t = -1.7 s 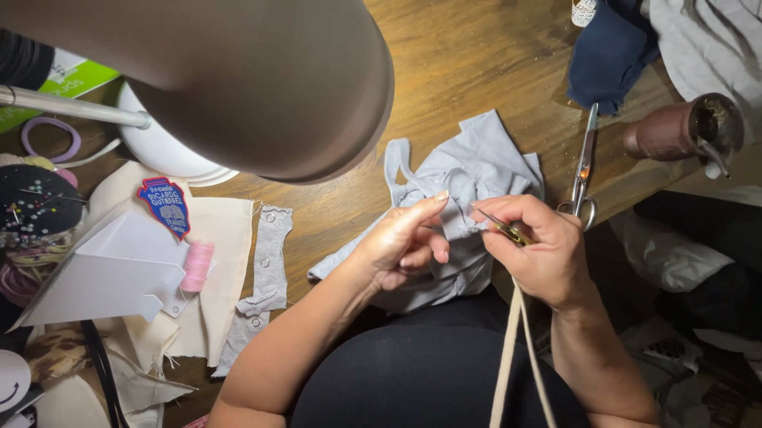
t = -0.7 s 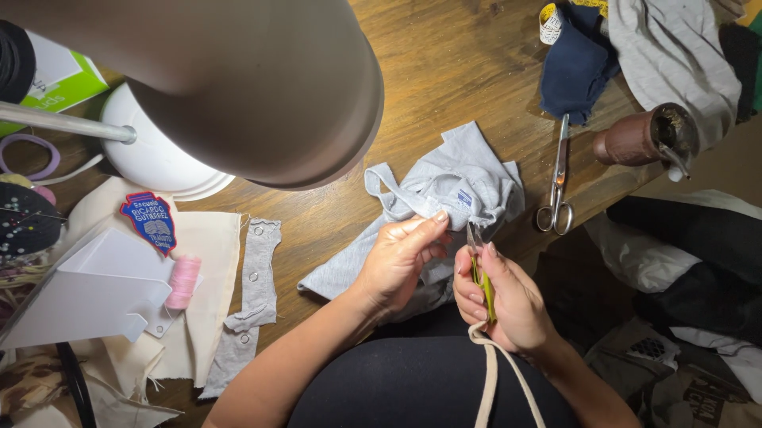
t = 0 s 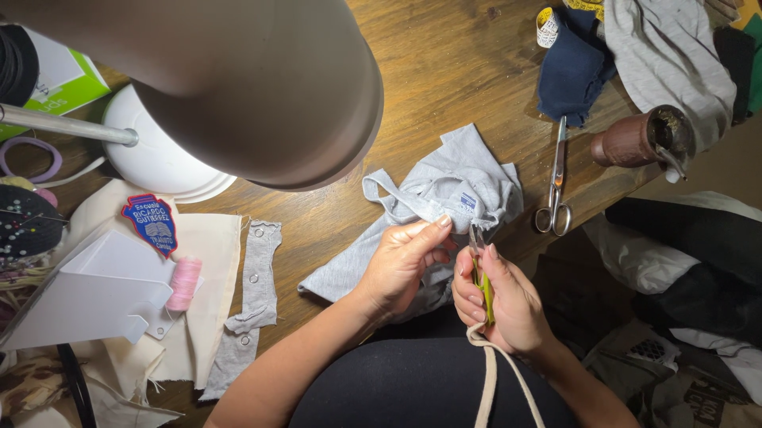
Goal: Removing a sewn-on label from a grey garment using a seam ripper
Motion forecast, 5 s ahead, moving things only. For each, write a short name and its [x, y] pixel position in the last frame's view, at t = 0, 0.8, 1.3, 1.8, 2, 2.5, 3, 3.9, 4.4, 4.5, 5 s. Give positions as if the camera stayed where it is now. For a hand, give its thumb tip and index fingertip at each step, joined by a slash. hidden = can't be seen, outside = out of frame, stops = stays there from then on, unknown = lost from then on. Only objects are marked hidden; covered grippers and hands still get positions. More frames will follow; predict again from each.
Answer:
yellow-handled thread snips: [481, 273] [479, 264] [513, 247] [521, 240] [485, 270] [478, 264] [481, 267] [489, 260] [500, 252] [496, 253] [497, 238]
left hand: [448, 224]/[451, 243] [449, 225]/[454, 249] [444, 221]/[448, 241] [432, 207]/[440, 225] [437, 212]/[443, 232] [439, 211]/[443, 233] [450, 218]/[453, 240] [451, 228]/[448, 229] [452, 232]/[445, 235] [447, 224]/[441, 228] [450, 247]/[452, 241]
right hand: [489, 244]/[466, 275] [483, 235]/[465, 266] [480, 236]/[491, 223] [497, 223]/[505, 210] [496, 256]/[460, 269] [488, 242]/[457, 265] [486, 237]/[464, 266] [500, 232]/[473, 262] [466, 241]/[474, 234] [461, 249]/[470, 242] [448, 250]/[454, 208]

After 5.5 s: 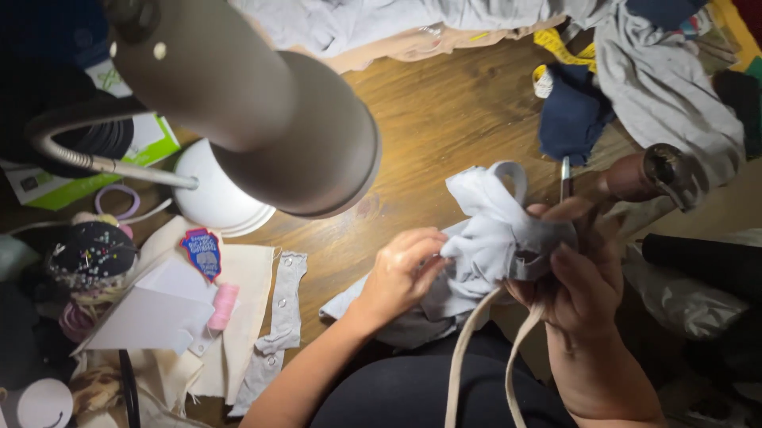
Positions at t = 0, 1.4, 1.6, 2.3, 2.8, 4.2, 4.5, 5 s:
light grey garment: [476, 247] [424, 223] stops
yellow-handled thread snips: hidden [505, 264] [511, 265] [490, 301] [489, 296] [504, 232] [500, 242] [497, 248]
left hand: [451, 262]/[446, 251] [455, 251]/[457, 241] [461, 253]/[462, 246] [464, 262]/[463, 255] [469, 263]/[471, 259] [463, 265]/[459, 260] [465, 262]/[456, 253] [457, 254]/[458, 254]
right hand: [557, 252]/[552, 217] [476, 257]/[484, 259] [484, 255]/[493, 250] [493, 272]/[475, 304] [496, 269]/[471, 297] [473, 232]/[474, 234] [471, 239]/[477, 242] [478, 238]/[475, 240]

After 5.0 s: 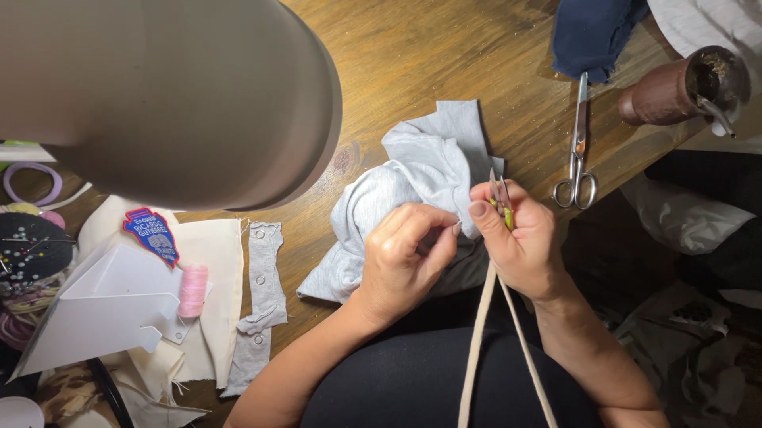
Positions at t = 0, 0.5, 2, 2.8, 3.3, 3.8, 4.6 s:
yellow-handled thread snips: [502, 208] [489, 265] [491, 264] [519, 239] [524, 233] [530, 263] [490, 256]
left hand: [455, 223]/[456, 223] [454, 225]/[453, 229] [461, 226]/[463, 229] [468, 231]/[465, 230] [475, 234]/[468, 222] [477, 235]/[473, 234] [478, 242]/[483, 237]
right hand: [478, 198]/[475, 199] [501, 242]/[465, 269] [491, 239]/[474, 271] [483, 235]/[491, 235] [491, 229]/[490, 228] [540, 259]/[503, 256] [498, 249]/[481, 282]

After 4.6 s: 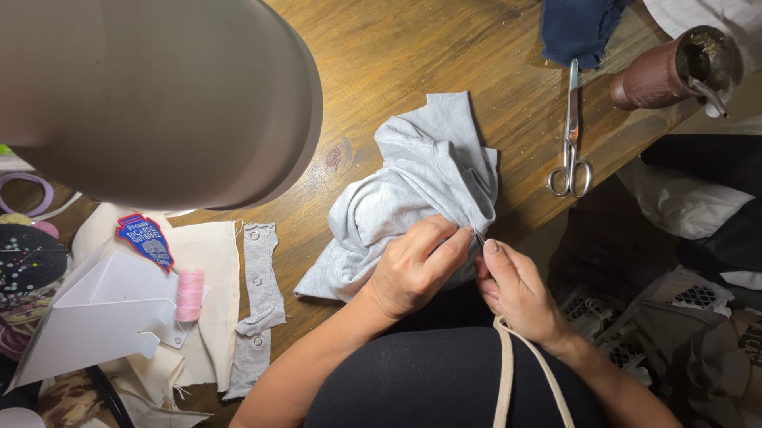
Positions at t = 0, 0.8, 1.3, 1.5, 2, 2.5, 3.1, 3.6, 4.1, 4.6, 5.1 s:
light grey garment: [407, 193] [406, 193] [407, 192] [407, 192] [409, 198] [395, 206] [375, 190] [381, 191] [376, 181] stops
yellow-handled thread snips: [485, 251] [487, 264] [489, 264] [491, 265] [482, 192] [487, 159] [470, 194] [490, 181] [457, 243] [445, 237] [449, 240]
left hand: [470, 238]/[475, 233] [470, 235]/[471, 230] [469, 236]/[469, 231] [468, 236]/[469, 232] [488, 283]/[485, 272] [351, 237]/[316, 182] [403, 211]/[397, 208] [419, 208]/[416, 199] [421, 207]/[418, 200] [415, 210]/[415, 205] [410, 208]/[412, 205]
right hand: [492, 243]/[477, 278] [490, 240]/[475, 275] [490, 240]/[474, 277] [494, 240]/[477, 278] [455, 197]/[460, 200] [474, 153]/[459, 155] [446, 199]/[452, 195] [461, 188]/[470, 182] [462, 214]/[430, 238] [447, 214]/[427, 240] [448, 216]/[430, 245]

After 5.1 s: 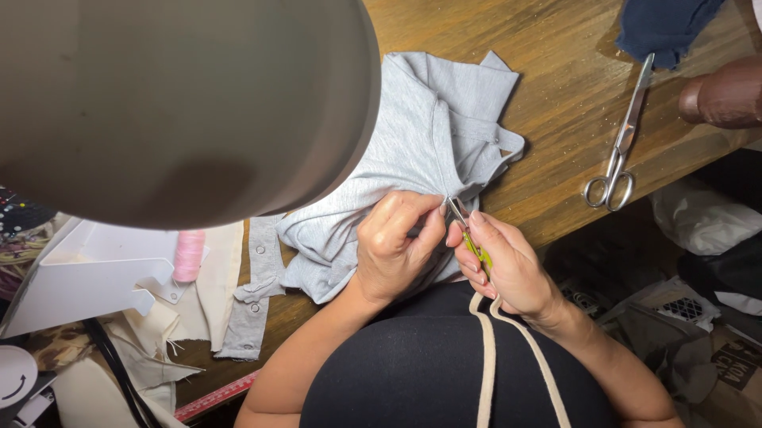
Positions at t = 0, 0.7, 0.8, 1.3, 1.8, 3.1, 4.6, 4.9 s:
light grey garment: [405, 169] [407, 170] [405, 169] [406, 171] [407, 169] [411, 171] [411, 171] [425, 148]
yellow-handled thread snips: [472, 240] [467, 236] [467, 237] [468, 236] [470, 235] [471, 237] [460, 221] [468, 218]
left hand: [439, 205]/[443, 202] [442, 208]/[442, 204] [441, 207]/[442, 204] [440, 207]/[441, 204] [440, 209]/[441, 207] [435, 208]/[436, 209] [438, 209]/[440, 206] [438, 197]/[424, 173]
right hand: [475, 215]/[449, 241] [465, 206]/[447, 236] [464, 204]/[448, 236] [463, 205]/[450, 237] [467, 204]/[453, 237] [467, 211]/[455, 245] [457, 191]/[445, 213] [468, 185]/[452, 207]

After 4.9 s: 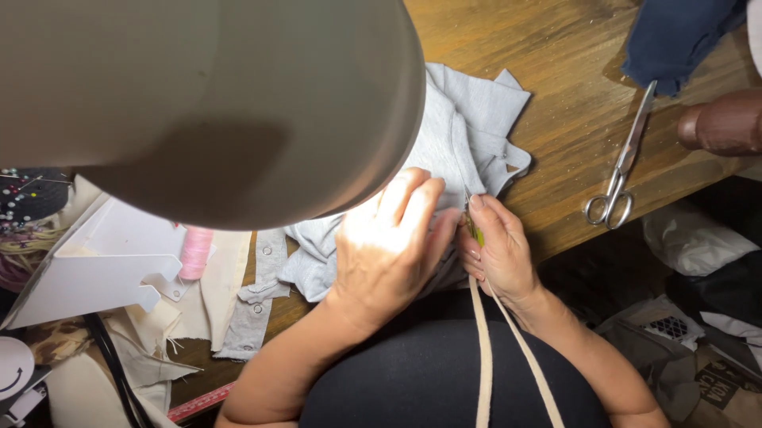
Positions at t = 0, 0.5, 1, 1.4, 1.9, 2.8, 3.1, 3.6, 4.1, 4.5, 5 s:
left hand: [453, 208]/[441, 184] [462, 210]/[445, 193] [448, 202]/[450, 202] [443, 205]/[453, 201] [444, 205]/[456, 204] [444, 210]/[455, 209] [448, 214]/[458, 213] [444, 215]/[458, 206] stops
right hand: [476, 198]/[459, 218] [475, 198]/[458, 215] [472, 199]/[455, 225] [481, 209]/[464, 233] [474, 196]/[459, 222] [473, 193]/[460, 222] [480, 200]/[460, 229] [474, 191]/[459, 209] stops

